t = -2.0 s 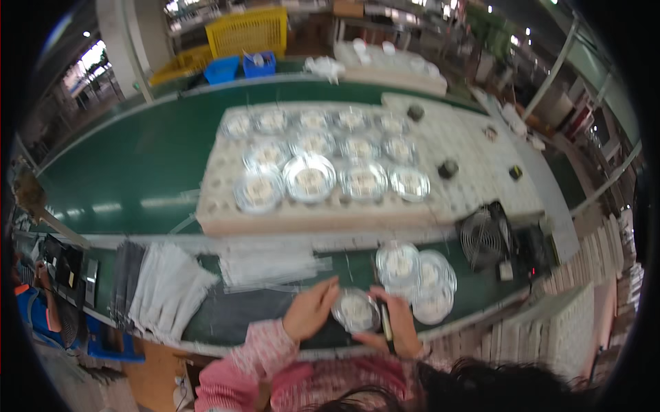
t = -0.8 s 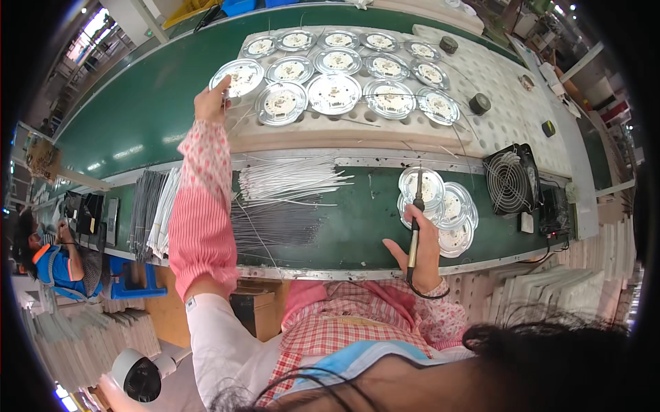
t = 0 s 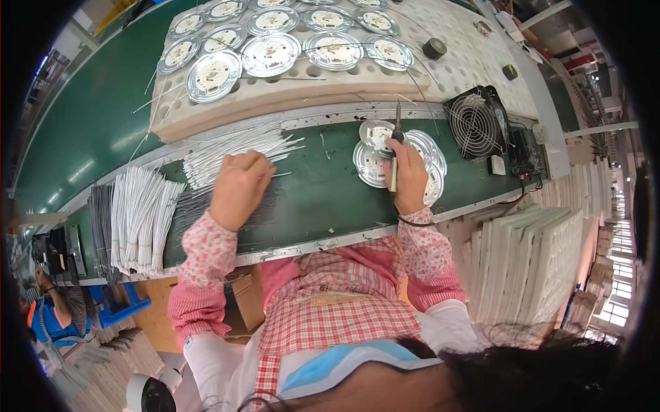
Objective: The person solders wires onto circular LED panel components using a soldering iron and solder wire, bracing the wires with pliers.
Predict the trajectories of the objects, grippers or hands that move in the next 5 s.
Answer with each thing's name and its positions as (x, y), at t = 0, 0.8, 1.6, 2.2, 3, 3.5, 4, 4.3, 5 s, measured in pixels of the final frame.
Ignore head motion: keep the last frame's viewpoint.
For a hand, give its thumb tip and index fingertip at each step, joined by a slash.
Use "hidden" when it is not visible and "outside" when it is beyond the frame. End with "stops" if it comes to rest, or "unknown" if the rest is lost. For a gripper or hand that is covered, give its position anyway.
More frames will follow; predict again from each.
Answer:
soldering iron: (396, 149) (377, 194) (358, 192) (346, 211) (337, 181) (348, 188) (342, 211) (370, 211) (375, 224)
round LED panel: (379, 136) (346, 175) (332, 177) (321, 194) (319, 195) (323, 200) stops
thin silver solder wire: (247, 173) (234, 177) (259, 207) (255, 213) (252, 216) (267, 221) (283, 225) (263, 218) (263, 229)
left hand: (272, 172)/(266, 170) (266, 182)/(263, 179) (319, 189)/(321, 179) (308, 201)/(308, 193) (306, 197)/(304, 198) (326, 200)/(310, 194) (324, 234)/(318, 229) (305, 216)/(298, 216) (316, 218)/(312, 212)
right hand: (389, 162)/(391, 143) (356, 193)/(365, 179) (341, 198)/(347, 185) (328, 229)/(331, 202) (307, 234)/(322, 169) (323, 227)/(335, 177) (335, 232)/(336, 226) (361, 219)/(356, 205) (363, 221)/(360, 216)

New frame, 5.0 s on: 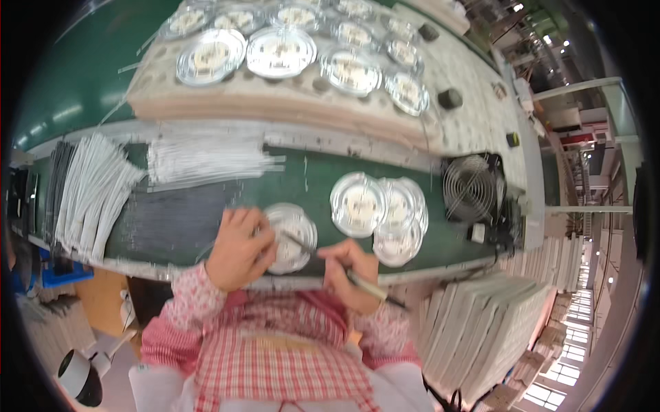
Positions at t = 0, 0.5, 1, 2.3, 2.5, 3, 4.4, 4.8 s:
soldering iron: (340, 268) (341, 262) (353, 266) (345, 230) (344, 227) (322, 240) (316, 220) (320, 225)
round LED panel: (287, 238) (287, 238) (287, 238) (312, 208) (311, 206) (309, 225) (289, 229) (291, 223)
thin silver solder wire: (214, 245) (223, 251) (232, 256) (223, 208) (232, 211) (238, 227) (218, 220) (224, 216)
white lead wire: hidden hidden hidden (204, 220) (218, 236) (219, 249) (203, 243) (202, 239)
left hand: (276, 246)/(273, 239) (267, 247)/(280, 231) (263, 253)/(282, 229) (281, 206)/(283, 200) (294, 218)/(295, 212) (290, 234)/(297, 223) (290, 234)/(279, 223) (287, 210)/(275, 187)
right hand: (327, 261)/(325, 255) (337, 257)/(331, 253) (339, 257)/(337, 244) (321, 233)/(331, 219) (322, 228)/(334, 214) (299, 248)/(309, 228) (266, 257)/(314, 202) (285, 244)/(318, 202)

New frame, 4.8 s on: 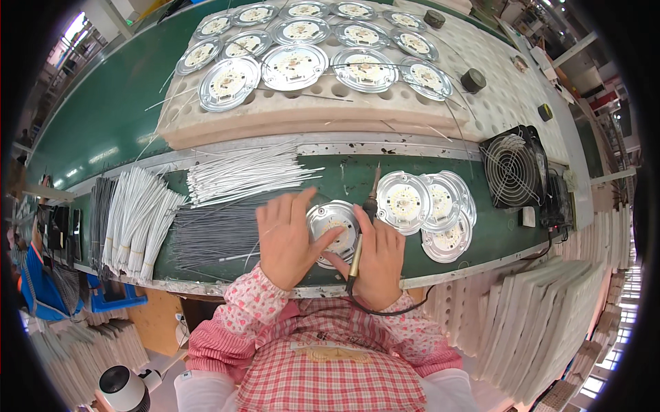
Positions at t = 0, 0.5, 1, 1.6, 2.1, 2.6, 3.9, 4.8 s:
soldering iron: (363, 232) (391, 264) (367, 239) (371, 214) (362, 220) (369, 224) (386, 256) (387, 258)
thin silver solder wire: (266, 233) (285, 230) (282, 239) (276, 216) (276, 218) (267, 202) (265, 232) (264, 233)
left hand: (328, 221)/(313, 199) (322, 239)/(322, 230) (327, 239)/(327, 230) (323, 231)/(322, 220) (321, 231)/(320, 221) (315, 220)/(310, 211) (307, 241)/(302, 240) (313, 240)/(309, 233)
right hand: (331, 255)/(358, 209) (375, 261)/(373, 242) (348, 248)/(359, 213) (358, 237)/(356, 201) (355, 242)/(353, 206) (356, 240)/(353, 205) (371, 253)/(363, 244) (367, 254)/(358, 248)

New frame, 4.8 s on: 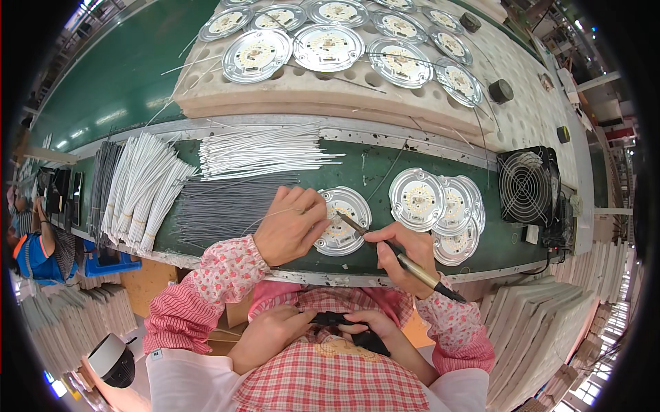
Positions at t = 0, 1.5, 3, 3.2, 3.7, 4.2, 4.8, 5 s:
soldering iron: (397, 254) (380, 221) (449, 234) (442, 231) (431, 216) (346, 68) (518, 222) (547, 323)
round LED panel: (339, 220) (331, 224) (339, 195) (206, 61) (206, 63) (207, 66) (203, 55) (215, 57)
thin silver solder wire: (276, 213) (272, 186) hidden hidden hidden hidden hidden hidden
white lead wire: hidden (325, 176) (149, 108) (153, 106) (161, 103) (159, 113) stops
left hand: (325, 226)/(322, 219) (328, 211)/(322, 187) (325, 186)/(314, 158) (206, 64)/(205, 56) (262, 51)/(245, 31) (293, 84)/(292, 51) (200, 82)/(215, 73) (306, 262)/(311, 259)
right hand: (378, 248)/(371, 240) (361, 232)/(372, 203) (415, 239)/(452, 209) (418, 231)/(440, 204) (412, 214)/(426, 190) (337, 89)/(334, 52) (499, 212)/(529, 196) (549, 304)/(562, 302)

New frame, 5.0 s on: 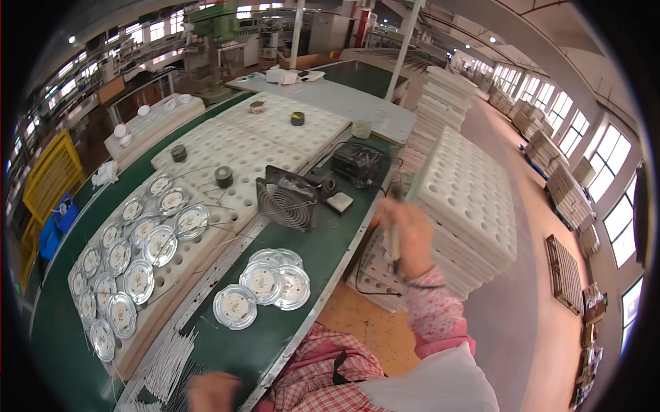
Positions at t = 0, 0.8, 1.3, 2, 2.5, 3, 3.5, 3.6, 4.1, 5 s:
soldering iron: (395, 227) (509, 208) (391, 123) (236, 176) (242, 221) (267, 326) (263, 329) (253, 326) (262, 312) (259, 329)
round LED panel: (235, 306) (235, 306) (235, 306) (235, 306) (235, 306) (235, 306) (237, 332) (237, 340) (231, 318) (230, 336)
white foam tray with holes: (474, 191) (469, 151) (179, 79) (125, 255) (130, 265) stops
thin silver solder wire: hidden hidden hidden hidden hidden (237, 378) (220, 407) (215, 409) (192, 411) (215, 378)
gray lead wire: hidden hidden hidden hidden hidden hidden hidden hidden (200, 396) (230, 355)
left hand: (230, 391)/(234, 388) (317, 395)/(315, 384) (64, 319)/(86, 301) (86, 345)/(90, 341) (130, 369)/(129, 368) (257, 368)/(251, 371) (230, 401)/(225, 392) (229, 399)/(224, 392) (208, 390)/(202, 388) (236, 348)/(230, 342)
right hand: (378, 221)/(379, 208) (498, 192)/(506, 183) (354, 104)/(358, 95) (220, 185)/(219, 171) (226, 236)/(224, 224) (270, 342)/(266, 337) (268, 340)/(254, 332) (265, 348)/(249, 334) (255, 325)/(247, 312) (251, 341)/(244, 329)

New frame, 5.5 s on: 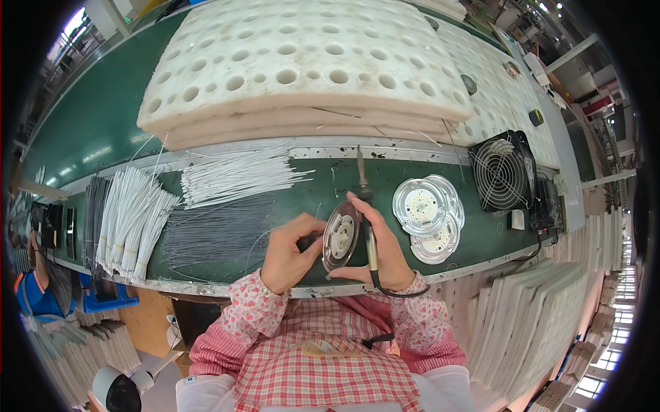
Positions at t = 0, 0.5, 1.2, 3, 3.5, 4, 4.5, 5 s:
soldering iron: (366, 216) (366, 229) (399, 255) (404, 257) (366, 232) (381, 283) (403, 243) (391, 243)
round LED panel: (341, 236) (340, 243) (343, 237) (343, 237) (341, 235) (350, 282) (371, 222) (373, 229)
thin silver solder wire: (270, 232) (264, 237) (256, 236) (284, 261) (290, 240) (278, 161) (271, 186) (264, 212)
left hand: (324, 241)/(330, 228) (319, 243)/(323, 235) (304, 235)/(303, 244) (318, 257)/(336, 233) (324, 247)/(337, 231) (309, 172)/(306, 166) (317, 187)/(317, 180) (303, 215)/(304, 210)
right hand: (332, 275)/(354, 203) (327, 281)/(358, 206) (368, 266)/(384, 235) (389, 262)/(386, 246) (332, 270)/(362, 215) (371, 301)/(371, 276) (378, 245)/(390, 226) (390, 264)/(380, 239)

